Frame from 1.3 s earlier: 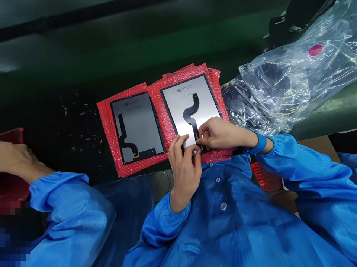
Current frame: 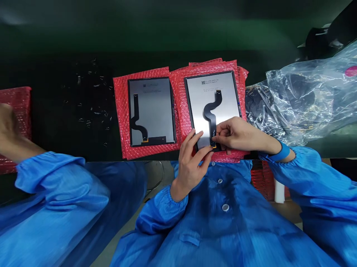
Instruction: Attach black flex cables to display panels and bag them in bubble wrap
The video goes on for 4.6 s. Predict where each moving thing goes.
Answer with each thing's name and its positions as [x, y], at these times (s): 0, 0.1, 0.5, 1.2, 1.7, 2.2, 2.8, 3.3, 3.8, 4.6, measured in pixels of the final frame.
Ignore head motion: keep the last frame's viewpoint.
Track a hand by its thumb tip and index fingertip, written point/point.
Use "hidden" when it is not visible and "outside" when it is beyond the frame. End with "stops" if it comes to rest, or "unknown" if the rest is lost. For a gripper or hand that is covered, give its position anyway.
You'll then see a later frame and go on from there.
display panel: [214, 111] [214, 111] [215, 112] [215, 112] [214, 112] [215, 111] [215, 114] [162, 114] [145, 120] [145, 120]
black flex cable: [210, 116] [210, 116] [209, 117] [205, 118] [206, 120] [208, 118] [205, 114] [151, 120] [135, 123] [135, 123]
red bubble wrap bag: [212, 113] [212, 113] [212, 113] [212, 113] [212, 113] [212, 113] [211, 118] [159, 119] [143, 122] [143, 122]
left hand: [209, 152]/[212, 149] [209, 152]/[212, 149] [210, 152]/[212, 150] [211, 152]/[211, 147] [208, 153]/[215, 149] [204, 152]/[206, 146] [183, 117]/[177, 126] [143, 114]/[136, 109] unknown
right hand: [213, 143]/[221, 146] [213, 143]/[220, 146] [212, 143]/[220, 146] [214, 145]/[222, 148] [217, 145]/[225, 148] [214, 141]/[219, 147] [230, 126]/[228, 117] [243, 136]/[237, 130] [269, 145]/[269, 154] [284, 137]/[275, 142]

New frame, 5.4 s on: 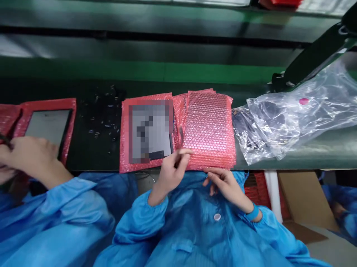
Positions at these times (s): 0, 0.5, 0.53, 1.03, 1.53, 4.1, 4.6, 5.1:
black flex cable: [181, 139] [204, 163] [205, 162] [229, 147] [234, 145] [142, 81] [158, 86] [164, 100]
display panel: hidden hidden hidden hidden hidden [246, 167] [251, 141] [224, 154]
red bubble wrap bag: [208, 130] [209, 129] [209, 129] [211, 127] [212, 127] [196, 108] [193, 131] [200, 132]
left hand: [189, 153]/[194, 151] [201, 154]/[206, 153] [203, 153]/[208, 153] [215, 147]/[218, 153] [218, 150]/[224, 155] [160, 80]/[162, 85] [170, 89]/[169, 92] unknown
right hand: [205, 174]/[201, 174] [211, 167]/[213, 177] [211, 165]/[213, 177] [221, 155]/[217, 164] [221, 153]/[223, 153] [253, 181]/[248, 170] [263, 166]/[255, 171] [259, 154]/[255, 145]

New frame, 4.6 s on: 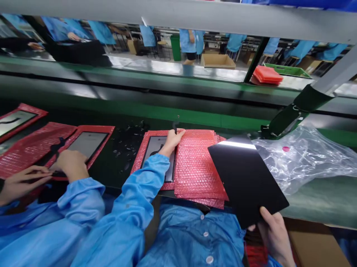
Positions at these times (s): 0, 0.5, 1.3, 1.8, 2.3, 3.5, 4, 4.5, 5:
black flex cable: [176, 125] [177, 134] [180, 156] [176, 161] [199, 174] [211, 174] [198, 160] stops
display panel: [248, 179] [220, 186] [212, 159] [201, 162] stops
right hand: [260, 209]/[254, 214] [252, 191]/[245, 180] [219, 183]/[212, 175] [203, 189]/[195, 180] [218, 178]/[211, 177] [224, 165]/[222, 158] [197, 180]/[199, 182] [202, 179]/[205, 181] [203, 179]/[204, 183]

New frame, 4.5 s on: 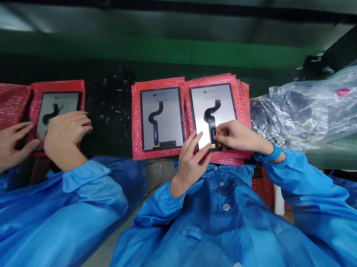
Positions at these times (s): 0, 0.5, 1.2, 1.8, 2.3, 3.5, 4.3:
left hand: [210, 153]/[212, 145] [209, 152]/[211, 148] [208, 153]/[211, 149] [208, 152]/[212, 149] [209, 152]/[210, 145] [208, 155]/[213, 147] [192, 128]/[188, 121]
right hand: [214, 140]/[219, 142] [215, 140]/[219, 144] [214, 141]/[219, 146] [214, 141]/[219, 147] [214, 143]/[221, 147] [212, 143]/[220, 148] [238, 130]/[237, 127]

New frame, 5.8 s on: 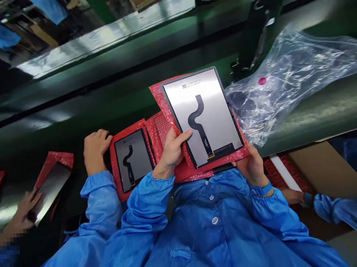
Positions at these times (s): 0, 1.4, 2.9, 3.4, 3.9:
black flex cable: [196, 125] [350, 103] [351, 108] [352, 139] [218, 182]
display panel: [202, 117] [346, 98] [344, 110] [346, 149] [230, 180]
red bubble wrap bag: [201, 125] [319, 105] [322, 113] [328, 153] [231, 180]
right hand: [242, 141]/[233, 140] [317, 131]/[314, 129] outside unknown

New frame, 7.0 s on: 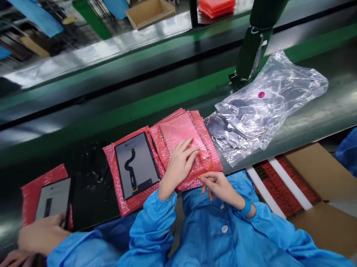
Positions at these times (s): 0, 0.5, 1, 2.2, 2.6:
red bubble wrap bag: [184, 148] [185, 148] [191, 154] [197, 155] [199, 151]
display panel: hidden hidden [191, 149] [200, 157] [222, 195]
left hand: [196, 152]/[201, 150] [197, 145]/[200, 149] [200, 153]/[201, 138] [197, 135]/[193, 123] [194, 132]/[191, 121]
right hand: [197, 178]/[196, 185] [199, 176]/[194, 169] [207, 164]/[208, 182] [217, 175]/[219, 188] [244, 196]/[249, 208]

